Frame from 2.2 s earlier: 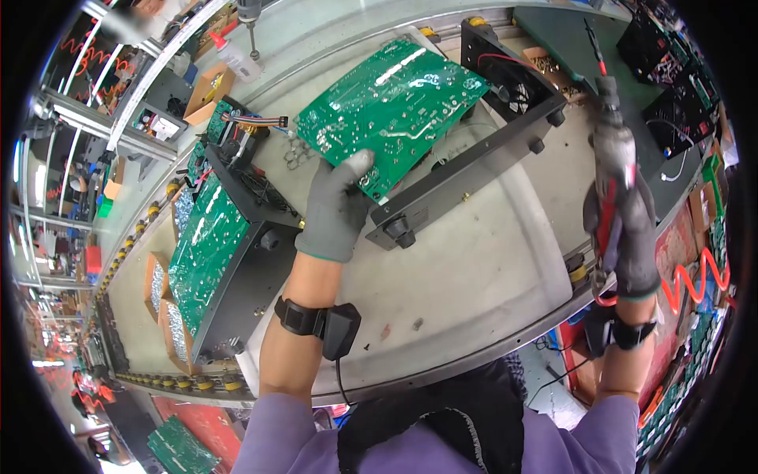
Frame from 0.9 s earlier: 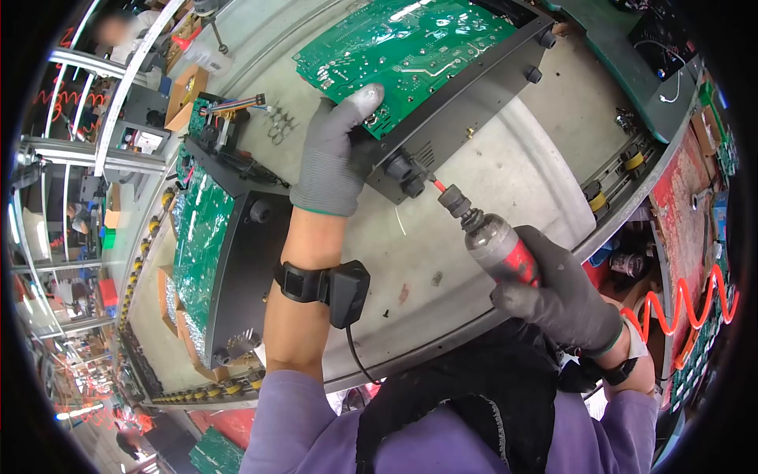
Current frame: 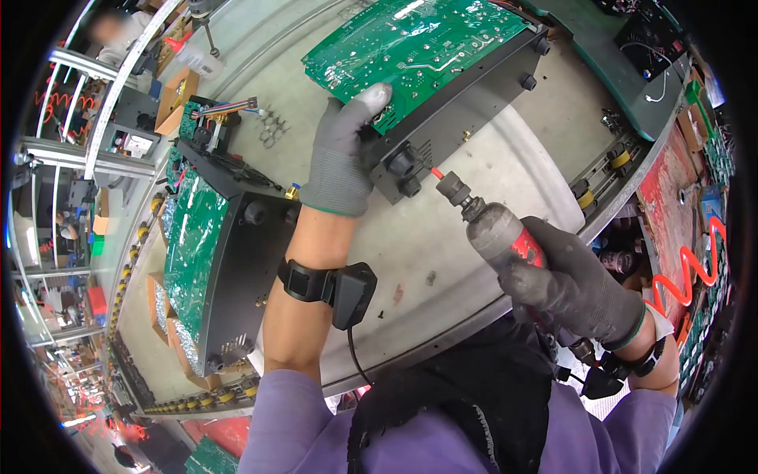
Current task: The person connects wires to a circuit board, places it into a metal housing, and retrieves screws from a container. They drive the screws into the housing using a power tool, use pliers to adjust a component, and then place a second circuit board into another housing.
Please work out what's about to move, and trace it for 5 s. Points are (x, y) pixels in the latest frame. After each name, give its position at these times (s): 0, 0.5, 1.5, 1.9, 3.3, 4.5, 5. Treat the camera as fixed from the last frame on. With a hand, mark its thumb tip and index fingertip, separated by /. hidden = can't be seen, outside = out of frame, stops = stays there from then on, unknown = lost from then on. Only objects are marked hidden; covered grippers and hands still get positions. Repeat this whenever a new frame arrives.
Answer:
red and silver pneumatic screwdriver: (503, 239) (500, 272) (464, 324) (471, 333) (598, 175) (571, 145) (572, 147)
black metal housing with large green circuit board: (429, 83) (438, 77) (367, 151) (367, 151) (379, 141) (377, 149) (377, 148)
left hand: (375, 83)/(389, 79) (390, 120)/(387, 81) (307, 249)/(320, 228) (365, 313)/(380, 308) (436, 15)/(424, 11) (386, 42)/(353, 64) (374, 37)/(329, 48)
right hand: (501, 279)/(502, 264) (488, 331)/(505, 254) (475, 366)/(485, 308) (482, 377)/(486, 315) (611, 216)/(594, 194) (570, 182)/(574, 157) (566, 191)/(579, 138)

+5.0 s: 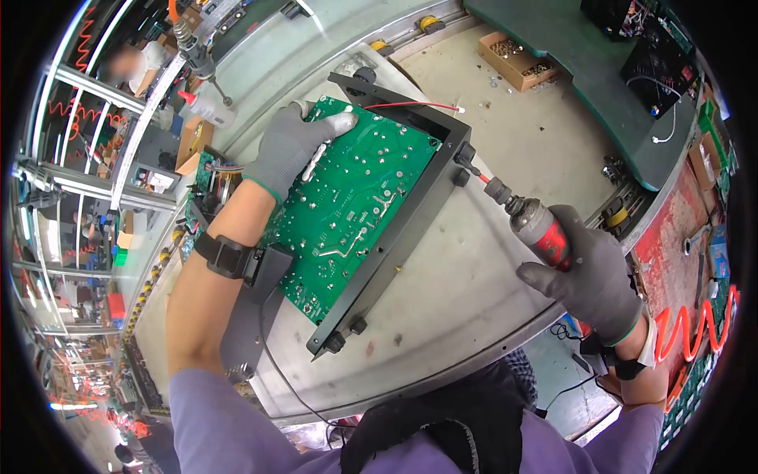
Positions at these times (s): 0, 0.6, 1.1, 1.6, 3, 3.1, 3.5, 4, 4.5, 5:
red and silver pneumatic screwdriver: (538, 230) (536, 224) (535, 229) (543, 234) (532, 228) (535, 224) (536, 213) (535, 210) (535, 202) (616, 221)
left hand: (349, 117)/(316, 121) (350, 122)/(327, 134) (349, 126)/(328, 134) (344, 121)/(326, 133) (353, 124)/(329, 134) (352, 121)/(322, 129) (355, 122)/(321, 128) (353, 122)/(320, 128) (356, 123)/(314, 122) (287, 158)/(264, 121)
right hand: (524, 277)/(550, 218) (524, 271)/(551, 213) (520, 277)/(547, 221) (526, 280)/(552, 223) (520, 271)/(546, 214) (523, 268)/(551, 209) (535, 252)/(557, 192) (536, 250)/(554, 190) (544, 231)/(558, 175) (605, 242)/(629, 206)

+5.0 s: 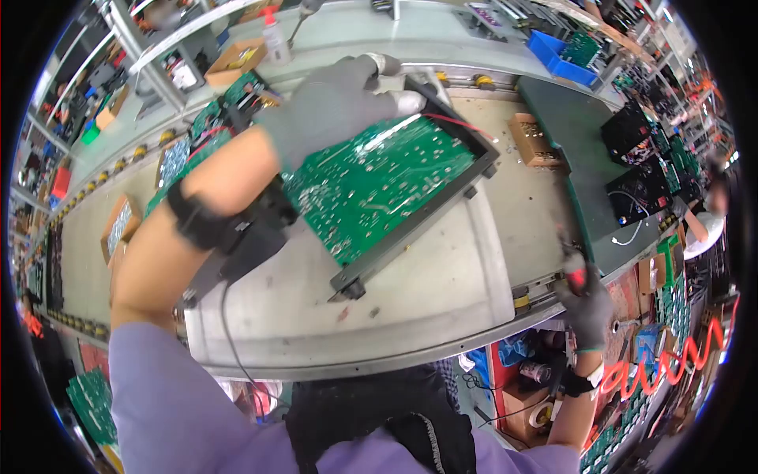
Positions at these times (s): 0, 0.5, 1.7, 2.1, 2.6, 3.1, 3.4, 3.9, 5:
red and silver pneumatic screwdriver: (574, 270) hidden hidden hidden (603, 323) stops
black metal housing with large green circuit board: (391, 190) (391, 190) (391, 200) (446, 178) (395, 140) stops
black metal housing with large green circuit board: (237, 225) (237, 225) (237, 225) (237, 225) (237, 225) (220, 206) (241, 257) (320, 268) (304, 217)
left hand: (408, 114)/(384, 78) (307, 331)/(304, 291) (258, 310)/(262, 285) (208, 304)/(200, 285) (237, 297)/(226, 272) (143, 241)/(168, 219) (178, 348)/(181, 297) (215, 337)/(207, 285) (258, 316)/(231, 278)
right hand: (559, 287)/(584, 267) (551, 198)/(567, 173) (431, 99)/(450, 106) (496, 90)/(484, 80) (445, 224)/(477, 180) (531, 200)/(573, 157) (309, 275)/(337, 208) (348, 224)/(355, 202) (296, 326)/(289, 281)

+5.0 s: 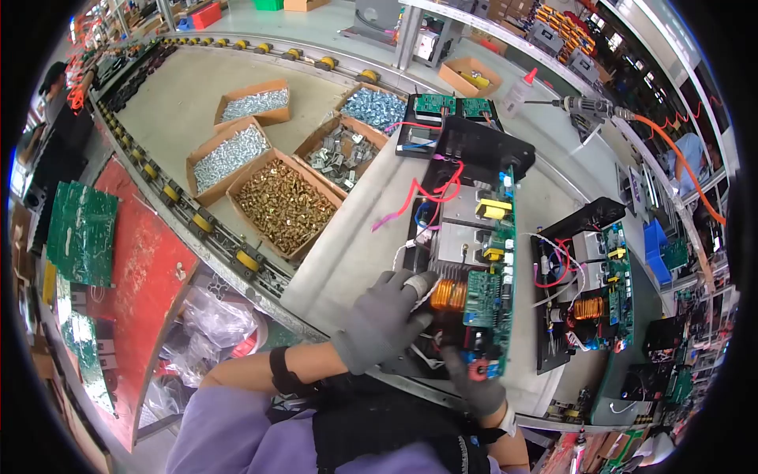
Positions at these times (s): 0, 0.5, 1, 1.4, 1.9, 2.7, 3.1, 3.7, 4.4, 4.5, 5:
black metal housing with large green circuit board: (468, 255) (502, 236) (494, 233) (504, 229) (516, 220) (516, 228) (483, 234) (486, 238) (486, 253) (484, 250) (486, 242)
left hand: (428, 320)/(433, 274) (453, 253)/(448, 223) (425, 261)/(433, 249) (467, 244)/(471, 219) (436, 189)/(435, 177) (292, 255)/(292, 224) (433, 262)/(431, 242) (395, 186)/(408, 182) (444, 275)/(439, 262) (439, 271)/(436, 261) (301, 134)/(294, 132)
right hand: (452, 346)/(475, 309) (525, 297)/(532, 282) (529, 294)/(535, 280) (547, 278)/(548, 264) (555, 276)/(546, 264) (556, 276)/(546, 263) (527, 296)/(540, 278) (524, 294)/(538, 276) (565, 296)/(540, 261) (557, 280)/(535, 250) (529, 342)/(532, 316)

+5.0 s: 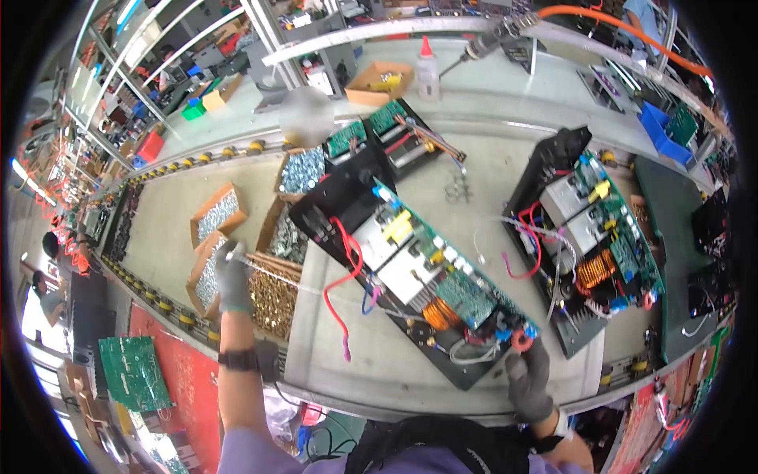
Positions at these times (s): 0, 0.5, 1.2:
black metal housing with large green circuit board: (415, 275) (410, 271) outside
black panel with small green circuit board and ribbon cable: (348, 143) (349, 153) outside
left hand: (242, 240)/(241, 238) (341, 157)/(331, 165) (304, 443)/(206, 240)
right hand: (513, 355)/(519, 317) (494, 358)/(509, 321) (600, 442)/(618, 364)

